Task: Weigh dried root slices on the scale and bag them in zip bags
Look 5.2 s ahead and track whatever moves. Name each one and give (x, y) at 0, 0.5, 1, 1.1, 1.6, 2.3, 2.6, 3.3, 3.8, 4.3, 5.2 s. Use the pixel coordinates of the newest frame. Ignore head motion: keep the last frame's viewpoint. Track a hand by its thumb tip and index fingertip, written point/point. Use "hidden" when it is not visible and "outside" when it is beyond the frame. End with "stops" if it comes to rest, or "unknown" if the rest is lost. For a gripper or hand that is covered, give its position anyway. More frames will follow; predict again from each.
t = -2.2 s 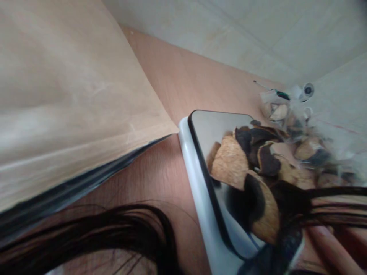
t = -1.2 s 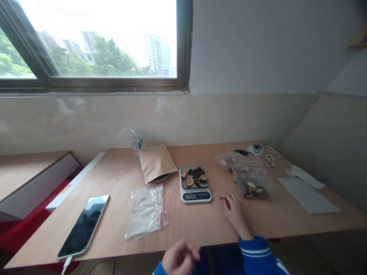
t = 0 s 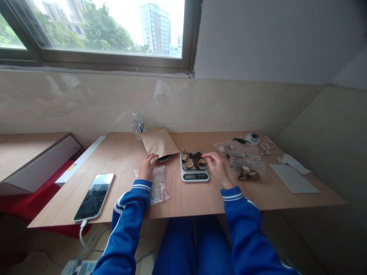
clear zip bag: (157, 185) (157, 185) (157, 185) (157, 185) (157, 185) (153, 182) (153, 181) (169, 187) (175, 184) (178, 181) (179, 182)
bunch of dark and tan root slices: (194, 160) (194, 160) (194, 160) (194, 160) (194, 160) (194, 160) (194, 160) (194, 160) (192, 159) (184, 166) (191, 156)
left hand: (156, 160)/(158, 156) (146, 159)/(146, 161) (147, 159)/(146, 161) (145, 158)/(145, 159) (149, 165)/(150, 165) (157, 183)/(156, 187) (161, 187)/(161, 193) (164, 184)/(164, 191) (170, 182)/(169, 189) (175, 179)/(174, 185) (174, 182)/(173, 187)
right hand: (207, 159)/(201, 159) (156, 168)/(152, 164) (152, 161)/(150, 159) (153, 164)/(150, 161) (163, 182)/(164, 180) (164, 188)/(161, 186) (169, 183)/(173, 179) (195, 165)/(194, 160) (196, 161)/(195, 160) (181, 160)/(179, 162) (190, 158)/(189, 155)

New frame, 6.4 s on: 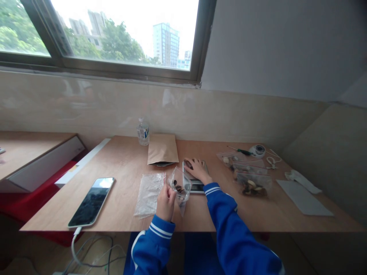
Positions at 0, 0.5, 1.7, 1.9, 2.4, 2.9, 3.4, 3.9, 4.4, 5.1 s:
clear zip bag: (179, 189) (179, 191) (188, 191) (191, 191) (191, 196) (191, 197) (193, 197) (193, 196) (195, 198) (189, 201)
bunch of dark and tan root slices: (179, 190) (179, 190) (188, 196) (191, 196) (193, 201) (192, 201) (194, 201) (194, 201) (197, 202) (188, 205)
left hand: (172, 189)/(171, 196) (171, 189)/(171, 195) (172, 186)/(169, 181) (177, 184)/(178, 184) (177, 184)/(177, 182) (176, 184)/(176, 183) (178, 184)/(177, 184) (179, 185)/(180, 185) (186, 190)/(186, 189) (187, 196)/(185, 196)
right hand: (186, 166)/(186, 159) (189, 161)/(188, 161) (204, 185)/(199, 184) (210, 185)/(204, 186) (210, 189)/(206, 188) (212, 190)/(209, 187) (215, 189)/(211, 189) (212, 190)/(210, 188) (211, 191)/(212, 183) (189, 191)/(187, 193)

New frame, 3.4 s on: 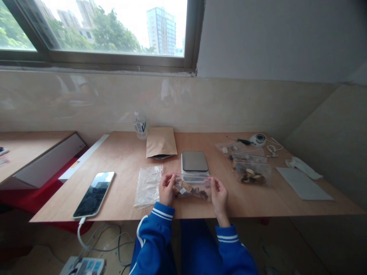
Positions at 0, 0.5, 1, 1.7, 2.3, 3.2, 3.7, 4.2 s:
clear zip bag: (192, 187) (192, 186) (194, 188) (187, 191) (187, 188) (197, 192) (200, 192) (255, 184)
bunch of dark and tan root slices: (192, 191) (192, 190) (194, 191) (187, 193) (187, 190) (196, 194) (199, 195) (255, 188)
left hand: (175, 175)/(175, 175) (176, 176)/(178, 176) (184, 181)/(183, 179) (184, 186)/(182, 186) (181, 184)/(182, 184) (187, 185)/(187, 186) (187, 184)/(188, 186) (184, 174)/(187, 173)
right hand: (212, 179)/(209, 178) (210, 180)/(208, 178) (208, 180)/(209, 173) (186, 182)/(185, 183) (189, 180)/(189, 182) (205, 184)/(206, 188) (217, 187)/(212, 190) (265, 171)/(271, 167)

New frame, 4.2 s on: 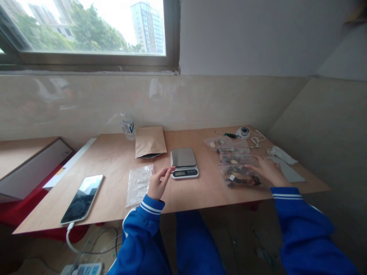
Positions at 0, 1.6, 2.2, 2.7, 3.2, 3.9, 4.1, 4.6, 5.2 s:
brown kraft paper pouch: (150, 143) (150, 148) (153, 150) (154, 149) (159, 149) (158, 146) (158, 147) (156, 148) (155, 147)
brown dried root slice: hidden hidden hidden hidden (149, 163) (181, 153) (174, 151) (177, 153) (177, 153)
left hand: (171, 171)/(175, 169) (147, 154)/(149, 152) (152, 159)/(153, 154) (149, 158)/(148, 156) (154, 158)/(155, 156) (152, 156)/(152, 155) (154, 158)/(153, 155) (150, 158)/(150, 157) (148, 157)/(148, 155)
right hand: (247, 162)/(252, 158) (156, 168)/(152, 169) unknown

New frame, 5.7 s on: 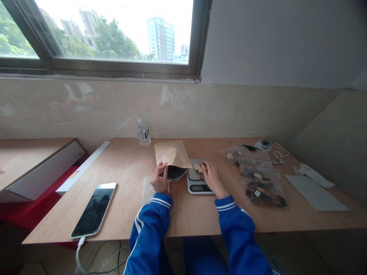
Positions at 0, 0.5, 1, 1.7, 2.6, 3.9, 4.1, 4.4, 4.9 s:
right hand: (203, 166)/(203, 159) (172, 175)/(167, 168) (169, 174)/(165, 169) (203, 173)/(196, 166) (172, 173)/(169, 167) (167, 169)/(163, 165) unknown

